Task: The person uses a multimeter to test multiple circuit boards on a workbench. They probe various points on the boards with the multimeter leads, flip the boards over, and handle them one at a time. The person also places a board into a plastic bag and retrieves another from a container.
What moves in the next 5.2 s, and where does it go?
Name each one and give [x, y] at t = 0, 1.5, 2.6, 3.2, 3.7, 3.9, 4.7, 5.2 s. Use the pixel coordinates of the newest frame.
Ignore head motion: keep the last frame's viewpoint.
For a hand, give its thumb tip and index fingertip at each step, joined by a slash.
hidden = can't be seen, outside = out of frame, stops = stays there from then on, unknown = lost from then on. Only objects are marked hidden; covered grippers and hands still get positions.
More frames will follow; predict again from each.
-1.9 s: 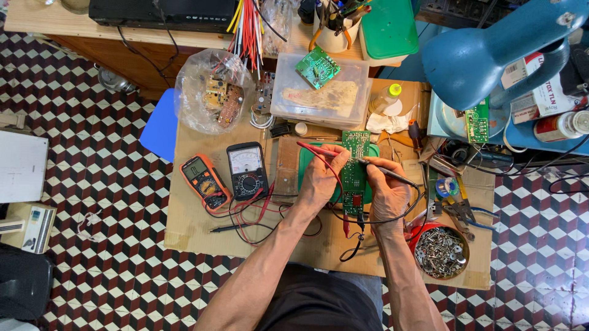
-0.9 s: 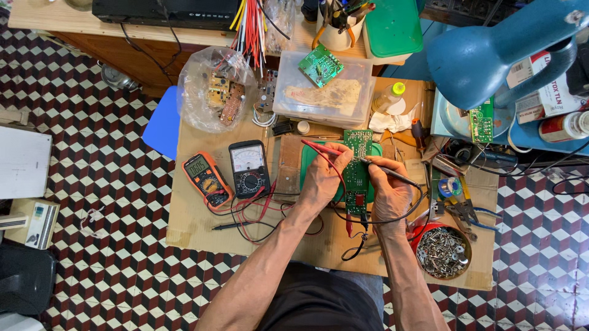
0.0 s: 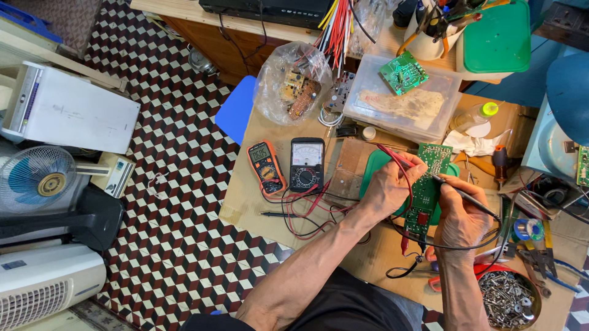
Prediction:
red multimeter probe: [399, 158] [399, 156] [386, 160] [385, 159] [386, 160] [387, 160] [388, 159] [388, 155]
right hand: [447, 187]/[454, 182] [445, 187]/[450, 182] [439, 191]/[445, 185] [436, 192]/[441, 186] [442, 184]/[447, 178] [444, 185]/[449, 180] [440, 188]/[446, 182] [442, 183]/[447, 178]

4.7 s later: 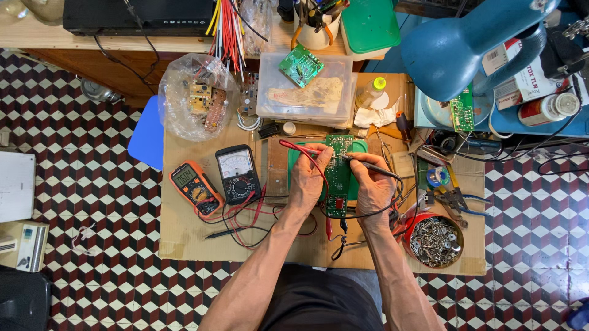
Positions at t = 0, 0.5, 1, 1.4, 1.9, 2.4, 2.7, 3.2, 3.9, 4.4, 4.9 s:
red multimeter probe: [303, 149] [304, 145] [308, 143] [308, 142] [306, 145] [297, 147] [305, 155] stops
left hand: [329, 150]/[329, 154] [330, 148]/[329, 150] [332, 146]/[332, 147] [332, 146]/[332, 147] [332, 147]/[330, 148] [321, 147]/[323, 152] [326, 161]/[326, 156] [324, 156]/[324, 156] [328, 152]/[327, 156] stops

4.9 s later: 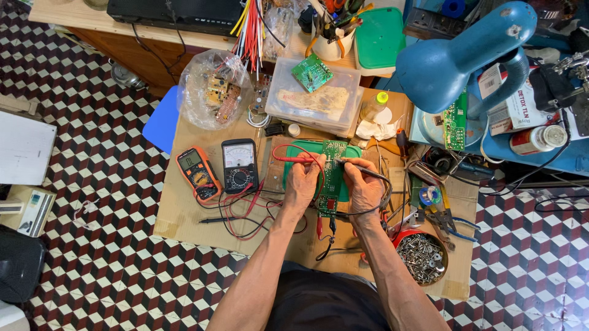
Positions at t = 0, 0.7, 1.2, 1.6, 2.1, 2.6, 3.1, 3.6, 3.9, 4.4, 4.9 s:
red multimeter probe: [299, 160] [299, 160] [301, 160] [302, 160] [302, 161] [311, 160] [314, 162] [313, 161] [314, 160] [308, 160] [297, 159]
left hand: [322, 158]/[321, 164] [322, 158]/[321, 163] [324, 158]/[322, 161] [324, 159]/[322, 160] [324, 160]/[322, 162] [333, 160]/[329, 160] [334, 161]/[331, 163] [334, 160]/[331, 163] [335, 160]/[330, 163] [331, 160]/[330, 162] [321, 156]/[321, 158]
right hand: [349, 166]/[352, 161] [350, 166]/[352, 162] [350, 166]/[352, 162] [351, 167]/[354, 162] [351, 167]/[353, 163] [359, 167]/[364, 163] [361, 169]/[364, 164] [359, 168]/[363, 164] [360, 168]/[364, 163] [358, 166]/[362, 161] [349, 164]/[354, 158]

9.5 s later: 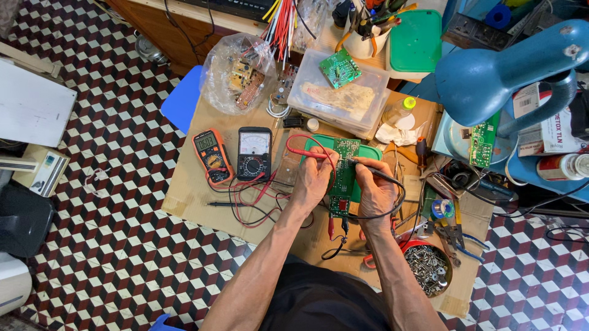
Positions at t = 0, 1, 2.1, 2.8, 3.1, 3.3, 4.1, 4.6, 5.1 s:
red multimeter probe: [313, 154] [316, 154] [323, 153] [323, 152] [323, 151] [323, 152] [316, 153] [305, 147] [339, 135]
black multimeter probe: [377, 171] [376, 174] [378, 173] [378, 175] [378, 174] [379, 174] [377, 175] [401, 200] [358, 200]
left hand: [334, 156]/[333, 157] [333, 158]/[333, 158] [339, 158]/[338, 158] [340, 158]/[337, 159] [340, 157]/[337, 158] [339, 158]/[338, 158] [336, 157]/[334, 158] [326, 146]/[330, 150] [334, 142]/[343, 143]
right hand: [361, 167]/[362, 163] [359, 169]/[360, 164] [364, 169]/[365, 164] [363, 170]/[363, 166] [363, 170]/[365, 166] [364, 169]/[366, 165] [361, 169]/[362, 164] [399, 184]/[385, 185] [333, 210]/[352, 185]

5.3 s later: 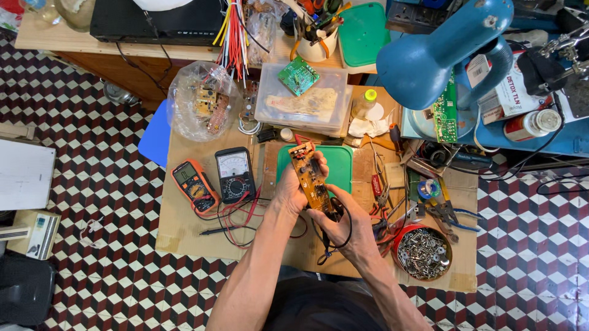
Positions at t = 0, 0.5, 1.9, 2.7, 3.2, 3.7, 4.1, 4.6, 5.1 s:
long green and orange circuit board: [314, 182] [327, 170] [326, 164] [325, 163] [323, 164] [320, 168] [328, 170] [325, 179] [327, 181]
red multimeter probe: [299, 141] [290, 144] [298, 136] [298, 136] [296, 136] [284, 145] [282, 159] [201, 194] [271, 188]
black multimeter probe: [335, 202] [339, 194] [331, 190] [332, 188] [331, 187] [335, 188] [344, 192] [347, 199] [345, 203]
left hand: [306, 149]/[315, 149] [302, 152]/[312, 152] [309, 150]/[316, 147] [310, 149]/[317, 146] [307, 148]/[315, 144] [294, 158]/[305, 153] [282, 172]/[277, 165] [218, 173]/[222, 160] [292, 176]/[295, 168]
right hand: [312, 213]/[330, 184] [320, 200]/[343, 176] [316, 189]/[339, 172] [315, 190]/[339, 172] [315, 189]/[337, 172] [319, 195]/[332, 176] [343, 186]/[320, 197] [347, 192]/[317, 209] [346, 195]/[317, 210]

